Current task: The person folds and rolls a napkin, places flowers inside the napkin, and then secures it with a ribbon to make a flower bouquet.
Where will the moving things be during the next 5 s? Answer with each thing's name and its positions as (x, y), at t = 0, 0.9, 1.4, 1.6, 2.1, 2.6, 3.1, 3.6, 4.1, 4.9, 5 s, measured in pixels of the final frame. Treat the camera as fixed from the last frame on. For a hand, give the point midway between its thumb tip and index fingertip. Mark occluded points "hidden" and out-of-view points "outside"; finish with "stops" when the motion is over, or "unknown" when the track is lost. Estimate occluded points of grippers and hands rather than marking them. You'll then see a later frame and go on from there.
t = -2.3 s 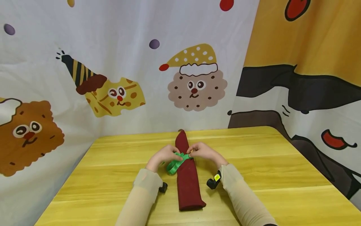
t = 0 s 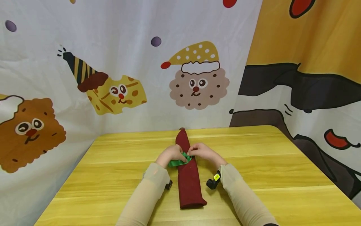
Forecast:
left hand: (184, 159) (183, 158) (185, 159) (185, 158) (185, 157) (185, 157) (185, 157) (185, 157) (184, 158) (176, 159) (176, 157)
right hand: (189, 154) (192, 152) (192, 152) (191, 152) (189, 155) (189, 155) (190, 155) (188, 154) (190, 152) (197, 151) (197, 150)

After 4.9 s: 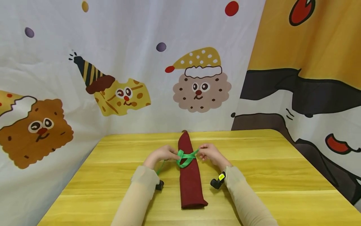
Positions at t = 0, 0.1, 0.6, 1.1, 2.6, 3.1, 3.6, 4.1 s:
left hand: (178, 160) (178, 158) (171, 158) (168, 160) (151, 158) (150, 161) (147, 161) (147, 159)
right hand: (199, 153) (199, 152) (202, 151) (205, 152) (221, 154) (225, 156) (228, 154) (228, 152)

